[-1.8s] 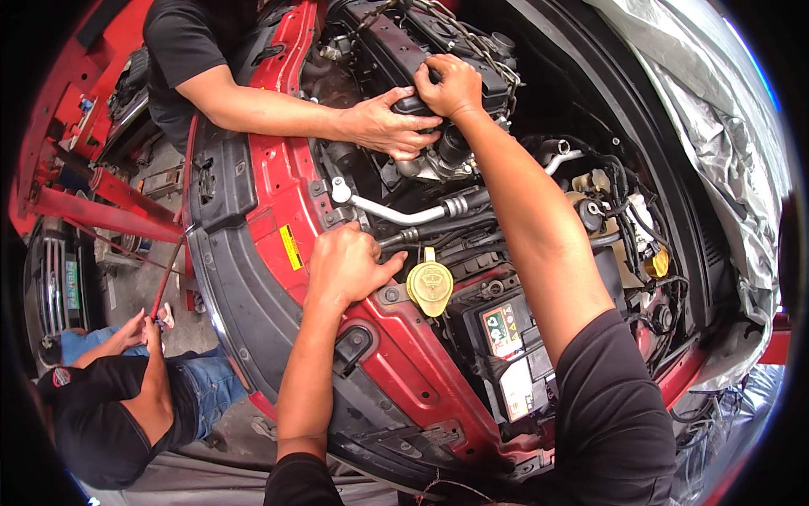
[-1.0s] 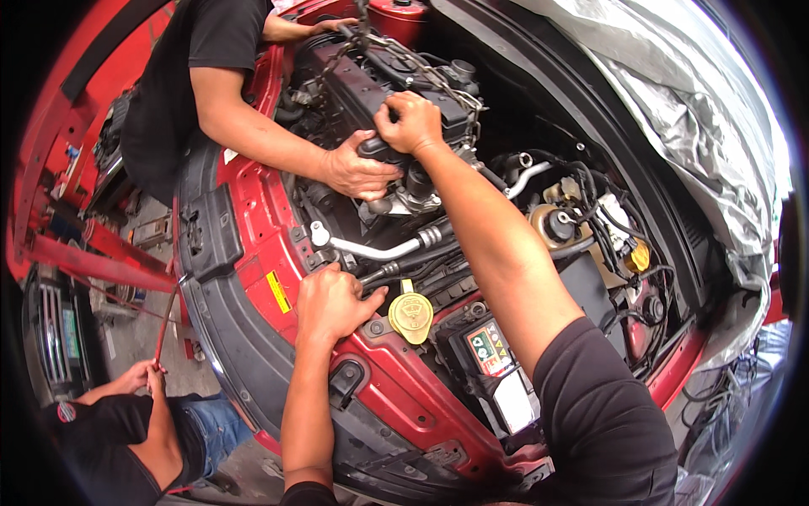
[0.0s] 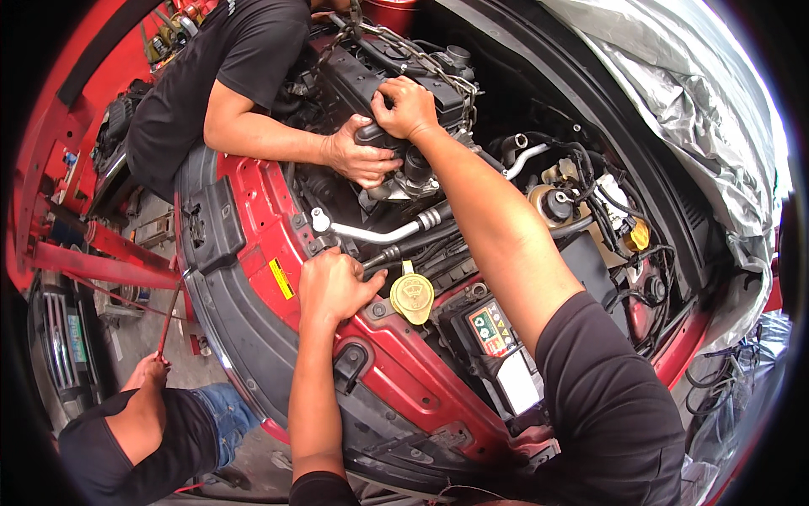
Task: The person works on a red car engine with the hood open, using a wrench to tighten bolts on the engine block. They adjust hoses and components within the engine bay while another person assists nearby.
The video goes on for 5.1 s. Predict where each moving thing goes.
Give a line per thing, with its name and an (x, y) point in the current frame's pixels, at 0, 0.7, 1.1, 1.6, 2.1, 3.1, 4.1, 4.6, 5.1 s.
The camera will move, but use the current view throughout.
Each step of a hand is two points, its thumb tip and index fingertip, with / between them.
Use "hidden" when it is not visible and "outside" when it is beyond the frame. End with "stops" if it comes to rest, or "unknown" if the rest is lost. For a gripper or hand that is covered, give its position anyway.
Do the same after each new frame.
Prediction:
black car engine: (386, 96) (382, 99) (380, 96) (375, 102) (376, 105) (376, 105) (398, 105) (392, 105) (400, 105)
left hand: (379, 276)/(354, 282) (380, 273)/(349, 284) (380, 272)/(350, 280) (381, 270)/(352, 282) (380, 272)/(352, 283) (381, 273)/(354, 281) (369, 273)/(339, 285) (355, 277)/(332, 265) (365, 276)/(339, 279)
right hand: (374, 98)/(381, 97) (369, 97)/(375, 99) (358, 94)/(370, 102) (351, 95)/(372, 101) (356, 95)/(370, 97) (363, 89)/(373, 90) (360, 81)/(364, 95) (348, 80)/(355, 91) (356, 82)/(362, 89)

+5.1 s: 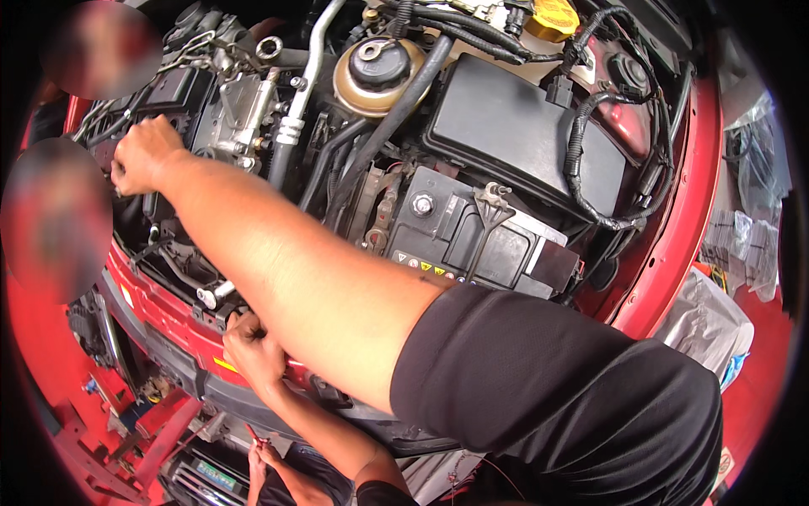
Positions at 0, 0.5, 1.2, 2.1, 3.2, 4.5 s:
black car engine: (171, 129) (169, 148) (168, 137) (159, 147) (155, 155) (156, 157)
left hand: (274, 310)/(261, 329) (292, 287)/(284, 305) (287, 289)/(281, 306) (287, 292)/(280, 308) (284, 290)/(279, 310) (279, 301)/(271, 327)
right hand: (118, 174)/(133, 164) (125, 153)/(139, 132) (129, 136)/(145, 109) (126, 147)/(142, 123) (126, 153)/(141, 135) (124, 172)/(133, 155)

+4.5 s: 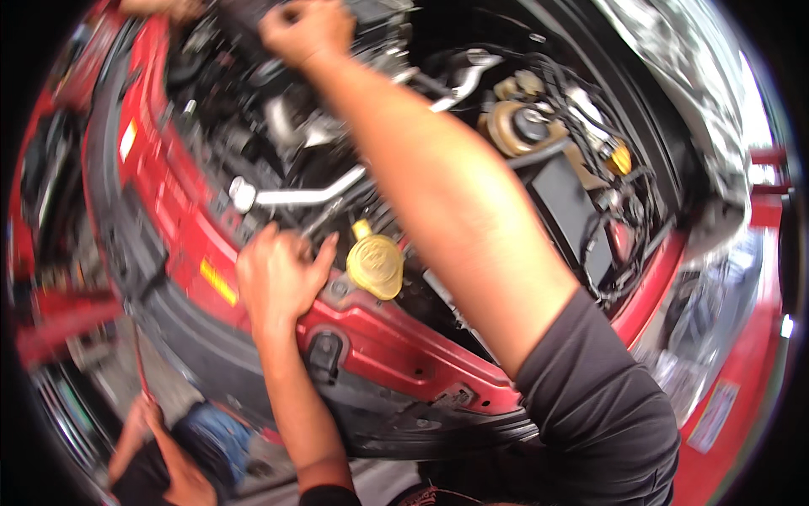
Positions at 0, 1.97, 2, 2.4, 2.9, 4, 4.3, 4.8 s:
black car engine: (301, 38) (320, 27) (319, 29) (317, 29) (312, 37) (307, 38) (310, 33) (317, 37)
left hand: (326, 242)/(296, 262) (311, 255)/(286, 258) (311, 255)/(286, 258) (316, 246)/(292, 246) (292, 265)/(275, 254) (321, 244)/(293, 268) (324, 242)/(298, 264) (330, 245)/(305, 263)
right hand: (271, 18)/(282, 17) (258, 22)/(263, 27) (259, 21)/(264, 26) (260, 18)/(266, 21) (251, 26)/(259, 30) (271, 24)/(277, 28) (277, 22)/(284, 30) (288, 27)/(295, 38)

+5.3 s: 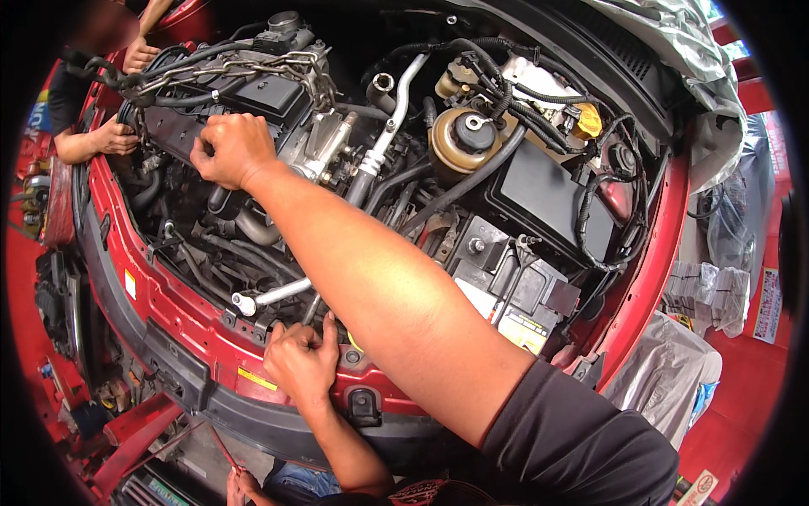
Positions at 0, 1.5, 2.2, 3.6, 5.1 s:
black car engine: (238, 137) (232, 148) (252, 168) (237, 137) (227, 145)
left hand: (327, 328)/(313, 344) (331, 317)/(319, 346) stops
right hand: (198, 148)/(207, 146) (202, 141)/(215, 136) (213, 126)/(226, 118) (213, 142)/(222, 143) (217, 144)/(226, 141)

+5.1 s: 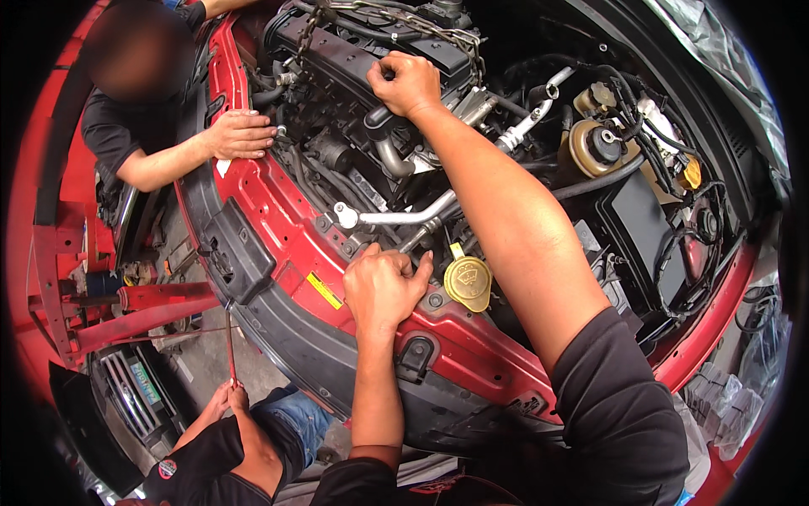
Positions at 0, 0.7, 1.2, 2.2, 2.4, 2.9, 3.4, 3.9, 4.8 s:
black car engine: (379, 73) (386, 75) (388, 80) (389, 79) (392, 77) (392, 79) (404, 101) (416, 107) (409, 87)
right hand: (371, 69)/(378, 70) (375, 68)/(382, 70) (373, 67)/(381, 64) (381, 67)/(391, 51) (381, 68)/(390, 54) (383, 66)/(388, 53) (392, 58)/(394, 51) (401, 51)/(401, 43) (400, 58)/(403, 51)

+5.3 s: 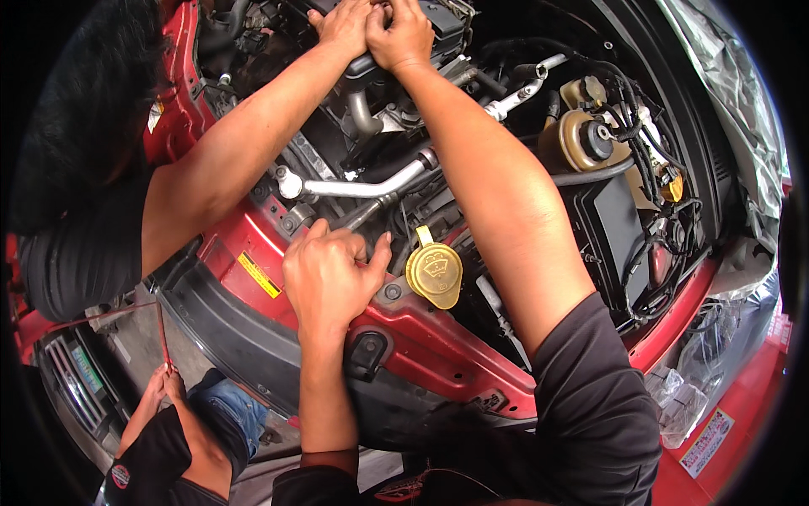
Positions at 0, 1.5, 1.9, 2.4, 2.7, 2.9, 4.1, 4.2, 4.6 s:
black car engine: (375, 38) (371, 70) (380, 100) (370, 102) (372, 85) (364, 82) (381, 39) (384, 37) (371, 35)
left hand: (383, 238)/(351, 262) (376, 243)/(346, 271) (380, 239)/(350, 269) (378, 240)/(349, 266) (380, 238)/(351, 267) (379, 240)/(350, 269) (353, 238)/(324, 269) (354, 238)/(322, 265) (348, 240)/(316, 268)
right hand: (373, 9)/(380, 1) (371, 9)/(372, 3) (377, 5)/outside (368, 13)/(370, 6) (368, 16)/(371, 9) (365, 19)/(369, 13) (337, 33)/(343, 24) (340, 35)/(346, 26) (325, 38)/(331, 29)

